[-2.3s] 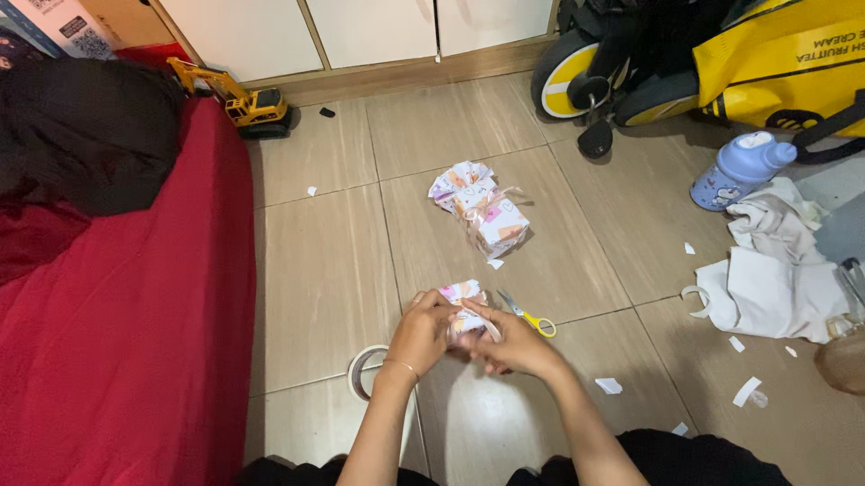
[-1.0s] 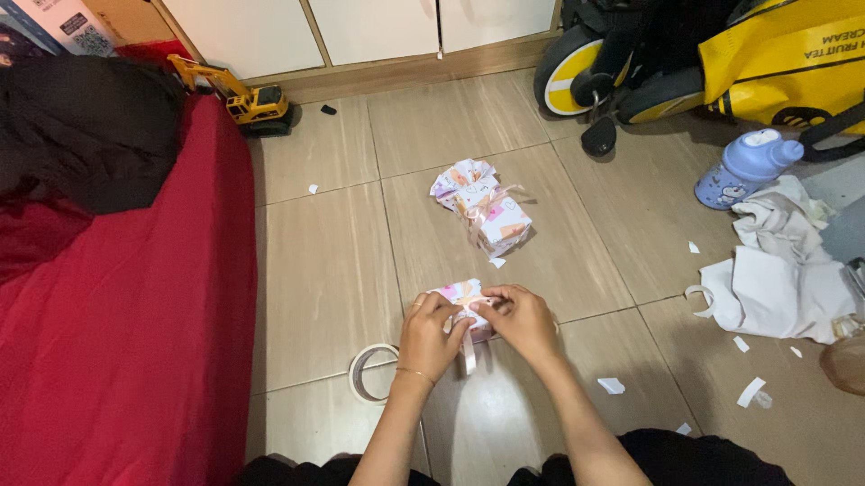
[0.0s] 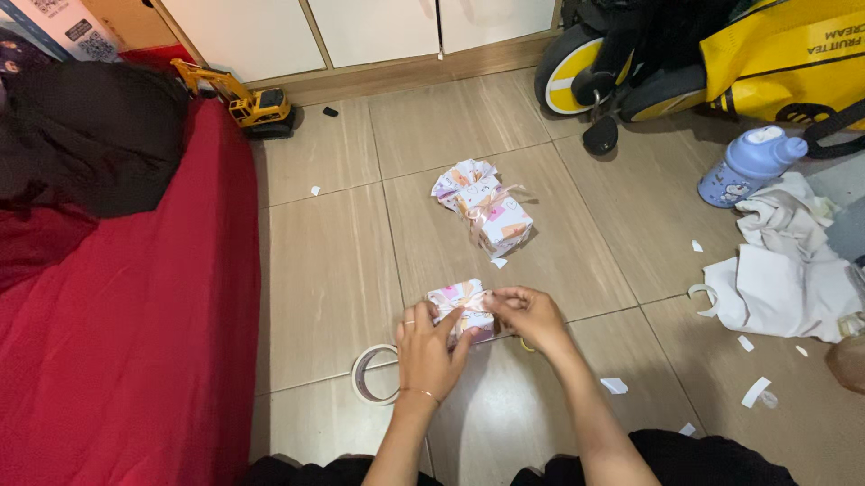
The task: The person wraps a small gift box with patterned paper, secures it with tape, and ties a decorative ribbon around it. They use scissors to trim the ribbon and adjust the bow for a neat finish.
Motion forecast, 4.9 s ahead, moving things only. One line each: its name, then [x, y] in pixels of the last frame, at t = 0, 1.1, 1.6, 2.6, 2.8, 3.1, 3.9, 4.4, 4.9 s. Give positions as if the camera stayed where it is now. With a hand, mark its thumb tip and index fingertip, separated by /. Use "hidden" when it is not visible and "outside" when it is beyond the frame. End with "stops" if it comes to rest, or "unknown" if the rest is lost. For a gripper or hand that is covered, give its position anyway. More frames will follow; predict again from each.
pale pink ribbon: [470, 302] [472, 304] [460, 313] [452, 316] [452, 315] [456, 310] [471, 299] [470, 302] [471, 311]
left hand: [474, 333]/[460, 309] [467, 324]/[462, 312] [463, 328]/[458, 309] [453, 342]/[457, 335] [453, 343]/[456, 339] [454, 342]/[456, 309] [471, 338]/[451, 313] [474, 340]/[453, 309] [463, 311]/[455, 319]
right hand: [493, 301]/[496, 296] [497, 293]/[493, 286] [473, 327]/[468, 314] [459, 317]/[471, 314] [458, 316]/[470, 311] [463, 316]/[468, 308] [515, 291]/[507, 279] [492, 309]/[494, 306] [478, 342]/[482, 332]

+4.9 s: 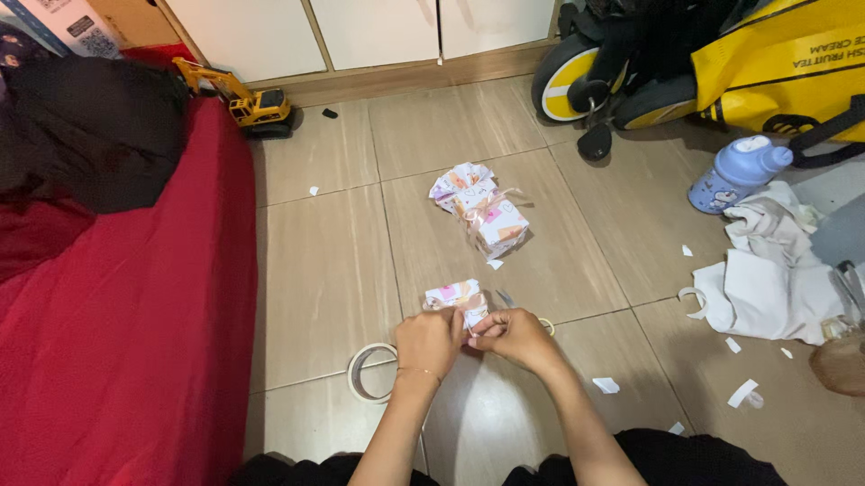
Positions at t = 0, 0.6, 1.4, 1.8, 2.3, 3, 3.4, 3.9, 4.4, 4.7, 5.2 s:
pale pink ribbon: [466, 312] [464, 321] [471, 306] [467, 306] [462, 306] [455, 312] stops
left hand: [459, 312]/[451, 320] [461, 309]/[454, 313] [469, 316]/[454, 311] [468, 321]/[454, 309] [463, 325]/[451, 311] [462, 330]/[450, 322] [449, 344]/[451, 331] [459, 347]/[448, 312] [468, 349]/[447, 315] [462, 355]/[446, 319] [444, 333]/[425, 298]
right hand: [473, 343]/[478, 334] [463, 356]/[470, 350] [488, 302]/[494, 293] [476, 291]/[483, 278] [481, 297]/[478, 290] [470, 325]/[462, 310] [470, 334]/[463, 312] [467, 343]/[460, 311] [475, 343]/[455, 313] [468, 344]/[452, 313] [466, 346]/[454, 313]

